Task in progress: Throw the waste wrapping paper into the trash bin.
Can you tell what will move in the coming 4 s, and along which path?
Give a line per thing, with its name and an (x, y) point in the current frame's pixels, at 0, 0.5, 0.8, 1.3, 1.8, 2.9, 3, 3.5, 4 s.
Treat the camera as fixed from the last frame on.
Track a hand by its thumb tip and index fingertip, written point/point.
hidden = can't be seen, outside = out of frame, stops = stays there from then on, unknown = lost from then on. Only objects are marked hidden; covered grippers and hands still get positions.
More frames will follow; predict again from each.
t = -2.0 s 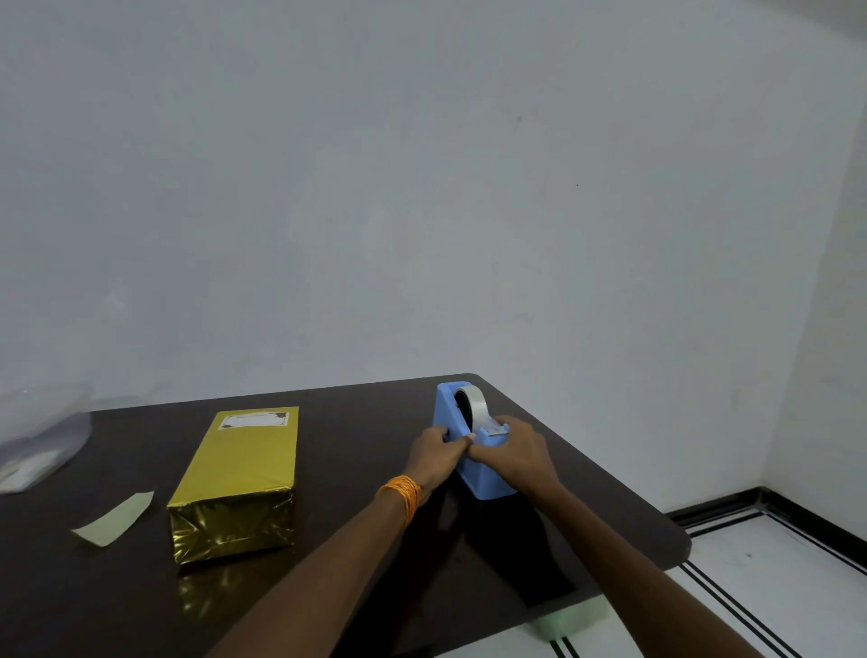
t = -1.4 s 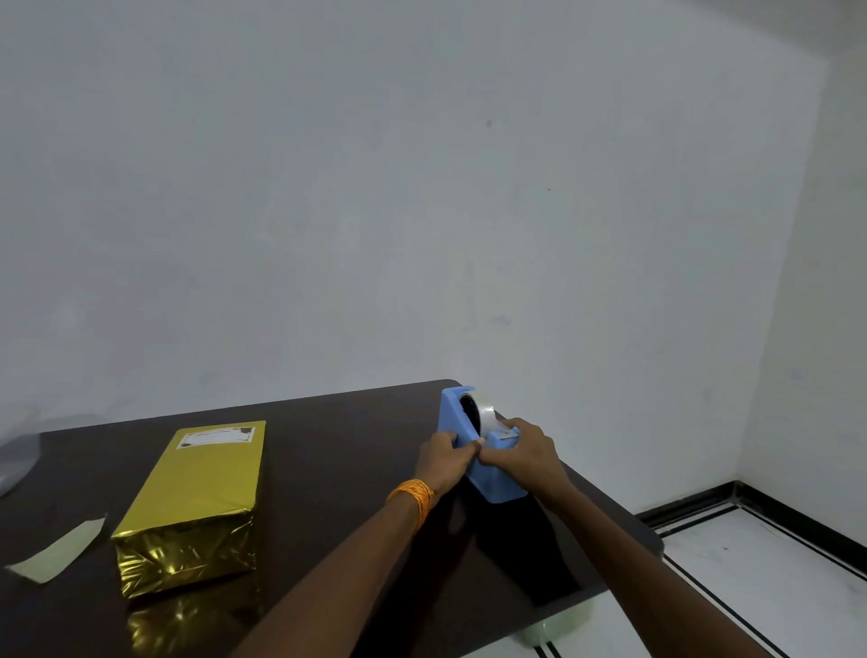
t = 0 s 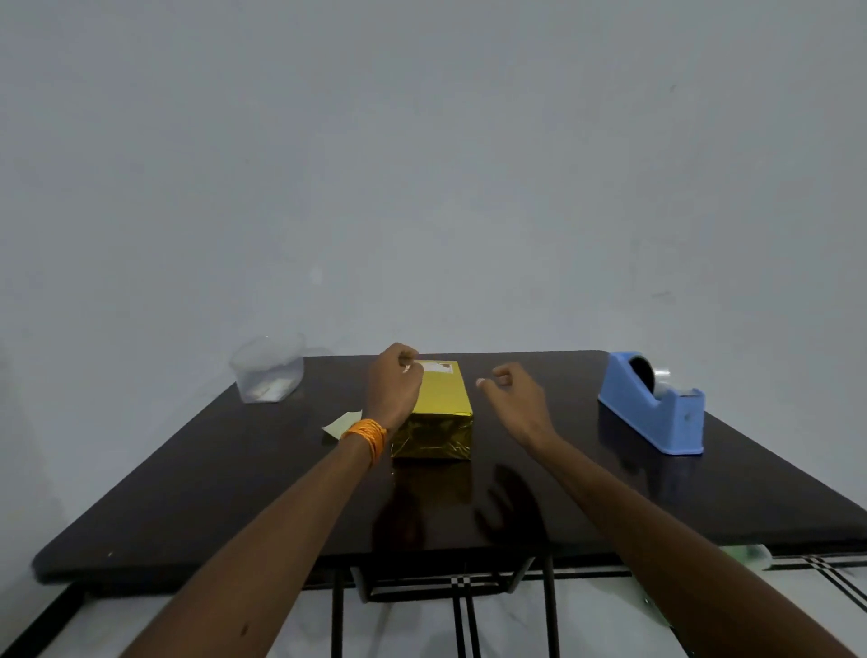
gold wrapped gift box: (435, 407) (432, 394) (431, 377) (428, 357) (429, 359) (429, 348) stops
left hand: (415, 362)/(417, 355) (417, 377)/(414, 384) (414, 365)/(411, 365) (414, 359)/(408, 360) (414, 364)/(407, 362) (415, 351)/(409, 349) (415, 351)/(410, 348) (410, 357)/(405, 360) (384, 353)/(382, 354)
right hand: (482, 380)/(494, 372) (443, 379)/(450, 380) (443, 362)/(447, 362) (439, 354)/(451, 359) (443, 359)/(456, 366) (440, 349)/(454, 353) (440, 349)/(455, 353) (442, 350)/(465, 358) (442, 335)/(442, 330)

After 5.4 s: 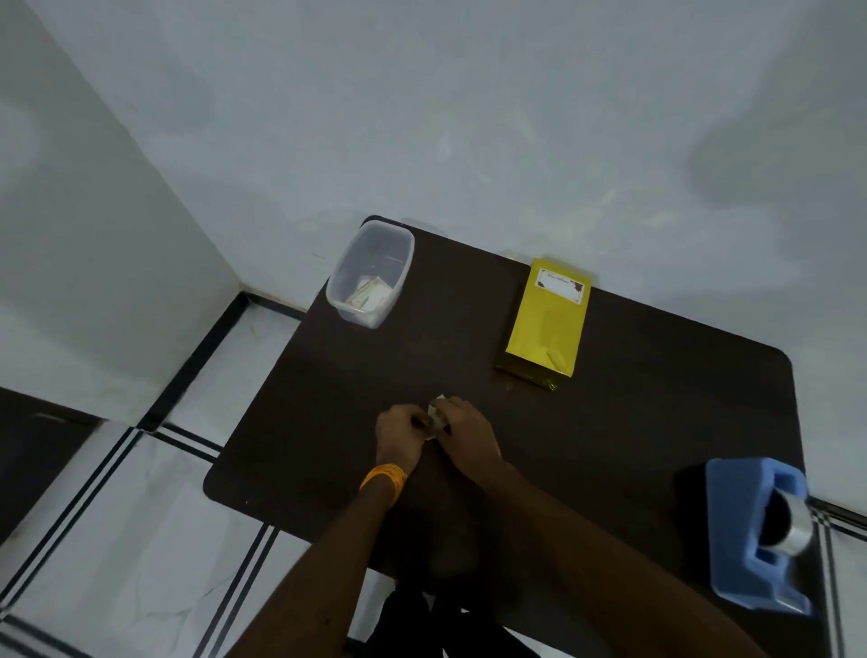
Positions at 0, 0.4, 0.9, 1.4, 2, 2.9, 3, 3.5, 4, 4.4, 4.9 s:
pale yellow paper scrap: (433, 418) (471, 392) (598, 369) (789, 427) outside outside outside outside outside outside (817, 488)
left hand: (427, 430)/(431, 424) (467, 395)/(458, 380) (581, 364)/(570, 359) (748, 398)/(733, 407) outside outside outside outside outside outside (779, 487)/(765, 468)
right hand: (439, 423)/(434, 398) (468, 392)/(464, 388) (594, 381)/(578, 363) (748, 419)/(742, 411) outside outside outside outside outside outside (794, 485)/(799, 491)

